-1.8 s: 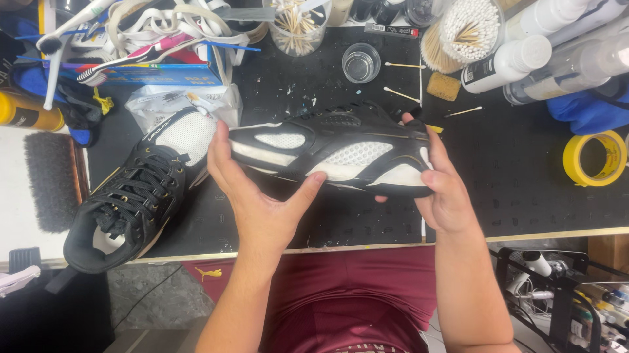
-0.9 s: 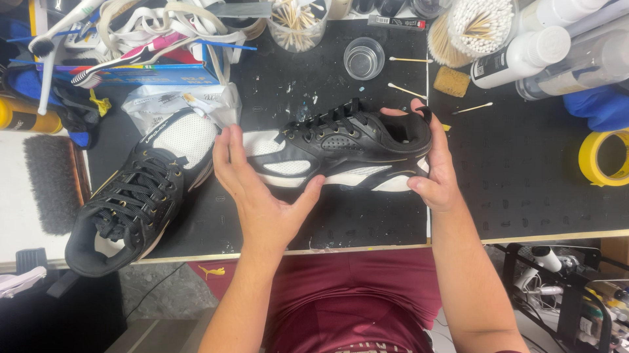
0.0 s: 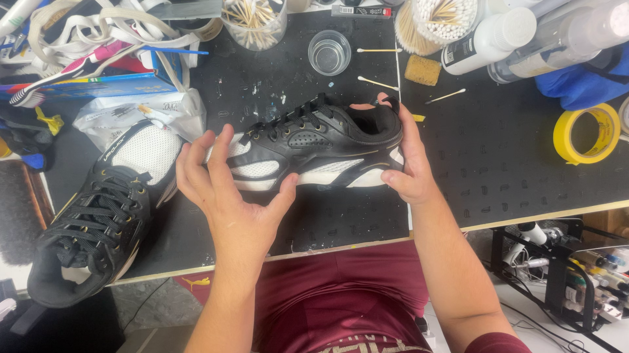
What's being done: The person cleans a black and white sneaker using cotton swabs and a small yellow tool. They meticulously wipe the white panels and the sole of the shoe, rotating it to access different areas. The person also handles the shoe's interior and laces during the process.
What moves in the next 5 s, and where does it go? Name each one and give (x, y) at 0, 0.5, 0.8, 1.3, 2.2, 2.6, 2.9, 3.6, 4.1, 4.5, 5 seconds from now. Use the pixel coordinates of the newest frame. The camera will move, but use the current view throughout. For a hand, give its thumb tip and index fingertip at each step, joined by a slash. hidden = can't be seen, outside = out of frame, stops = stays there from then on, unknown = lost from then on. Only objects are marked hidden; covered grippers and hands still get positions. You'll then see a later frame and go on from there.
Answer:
black and white sneaker: (314, 147) (312, 138) (313, 143) (314, 160) (320, 160) (320, 159) (320, 160) (319, 159) (318, 160) (316, 154) (313, 155)
left hand: (295, 182)/(230, 133) (290, 193)/(229, 134) (266, 200)/(232, 178) (268, 220)/(212, 210) (269, 214)/(219, 207) (271, 214)/(221, 208) (271, 214)/(221, 209) (270, 214)/(221, 208) (270, 215)/(220, 210) (271, 206)/(236, 180) (267, 206)/(242, 173)
right hand: (382, 176)/(383, 97) (372, 150)/(398, 104) (373, 145)/(400, 114) (371, 191)/(420, 128) (374, 191)/(427, 131) stops

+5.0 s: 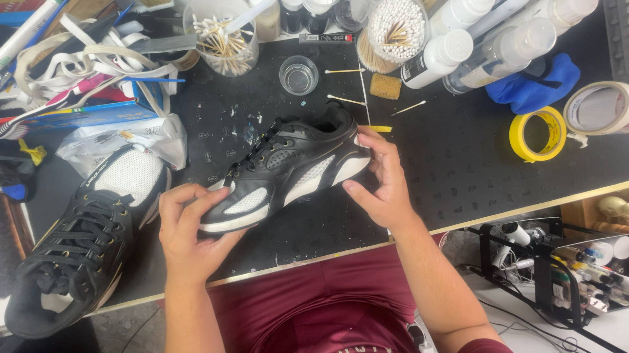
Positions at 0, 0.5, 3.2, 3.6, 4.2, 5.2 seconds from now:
black and white sneaker: (289, 169) (284, 177) hidden hidden (97, 156) outside
black and white sneaker: (86, 240) (86, 240) (68, 283) (60, 289) stops
left hand: (249, 221)/(222, 190) (230, 212)/(216, 179) (146, 294)/(44, 309) (106, 334)/(34, 293) (141, 278)/(41, 186) outside

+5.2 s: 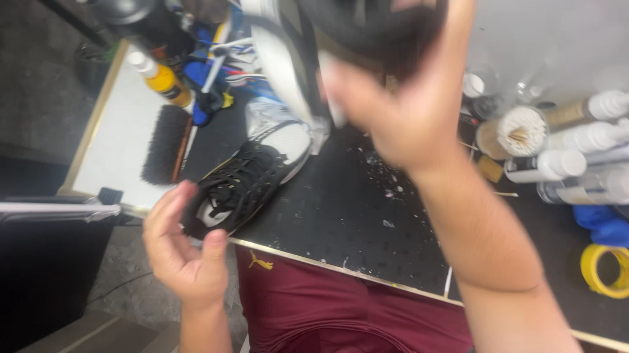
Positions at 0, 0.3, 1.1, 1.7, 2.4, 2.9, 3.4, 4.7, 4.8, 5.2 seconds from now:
black and white sneaker: (251, 178) (251, 178) (301, 205) (383, 199) (406, 207) (419, 218) (407, 238) (401, 243) (400, 243) (396, 242)
left hand: (228, 232)/(182, 195) (236, 253)/(158, 215) (247, 234)/(231, 185) (314, 184)/(316, 163) (367, 246)/(344, 170) (371, 241)/(366, 165) (313, 198)/(360, 196) (336, 229)/(354, 217) (336, 230)/(353, 217) (334, 231)/(348, 218)
right hand: (338, 100)/(384, 43) (262, 72)/(285, 12) (372, 190)/(375, 137) (447, 220)/(467, 176) (485, 222)/(484, 187) (506, 225)/(488, 192) (519, 229)/(478, 213) (518, 243)/(478, 233) (517, 242)/(477, 233) (509, 239)/(473, 232)

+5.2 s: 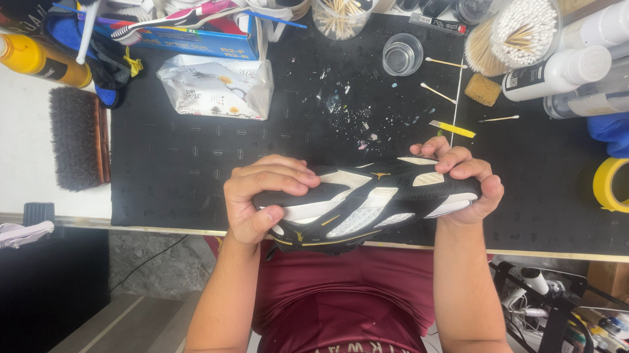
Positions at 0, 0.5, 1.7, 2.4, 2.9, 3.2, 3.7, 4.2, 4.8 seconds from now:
black and white sneaker: (366, 203) (362, 201) (306, 196) (315, 199) (324, 198) (305, 206) (330, 165) (337, 163) (338, 161)
left hand: (282, 213)/(302, 190) (282, 207)/(302, 183) (221, 171)/(250, 162) (224, 176)/(252, 167) (237, 190)/(264, 173) (260, 142)/(284, 157) (275, 126)/(278, 135) (324, 199)/(332, 160) (339, 193)/(342, 156)
right hand: (499, 178)/(456, 177) (484, 169)/(445, 172) (379, 173)/(360, 160) (383, 191)/(365, 161) (398, 196)/(375, 163) (372, 234)/(334, 172) (348, 249)/(368, 146) (381, 223)/(374, 140) (384, 215)/(371, 140)

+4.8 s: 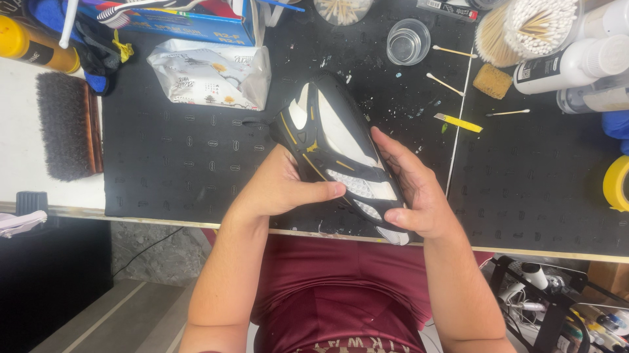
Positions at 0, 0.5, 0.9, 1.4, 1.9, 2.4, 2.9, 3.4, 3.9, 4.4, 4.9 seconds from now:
black and white sneaker: (340, 157) (339, 153) (343, 155) (374, 163) (358, 166) (337, 175) (342, 174) (347, 167) (355, 172) (358, 173) (333, 186)
left hand: (340, 190)/(344, 151) (334, 170)/(335, 137) (324, 169)/(335, 151) (257, 156)/(257, 126) (275, 195)/(285, 114) (281, 208)/(286, 140) (318, 164)/(300, 134) (221, 172)/(265, 174) (338, 177)/(334, 179) (387, 159)/(345, 148) (269, 210)/(270, 145)
right hand: (387, 215)/(376, 133) (379, 210)/(371, 131) (391, 202)/(373, 134) (438, 161)/(394, 139) (495, 154)/(411, 127) (421, 171)/(412, 148) (418, 171)/(409, 149) (421, 170)/(412, 147) (422, 170)/(412, 149) (420, 172)/(410, 151) (428, 154)/(425, 147)

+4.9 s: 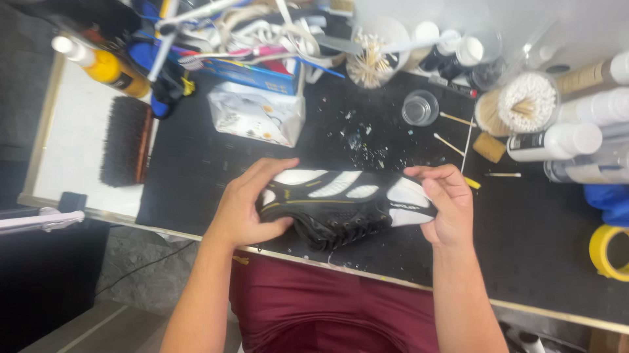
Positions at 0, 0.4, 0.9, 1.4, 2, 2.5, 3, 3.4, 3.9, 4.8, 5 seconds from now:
black and white sneaker: (344, 204) (143, 77) hidden hidden hidden hidden hidden hidden hidden hidden hidden
white sneaker with cream sole: hidden hidden hidden hidden hidden hidden outside (509, 88) (343, 146) (334, 167) (332, 166)
small yellow blade tool: (473, 183) (473, 183) (473, 183) (473, 183) (473, 183) (473, 183) (473, 183) (473, 183) (473, 183) (461, 169) (455, 141)
left hand: (286, 223)/(291, 165) (30, 195)/(91, 111) unknown
right hand: (431, 179)/(429, 174) (395, 180)/(394, 157) (367, 160)/(363, 149) (369, 154)/(366, 148) (382, 154)/(380, 145) outside outside (566, 195)/(515, 147) (422, 201)/(414, 189) (448, 167)/(452, 163) (443, 141)/(445, 134)

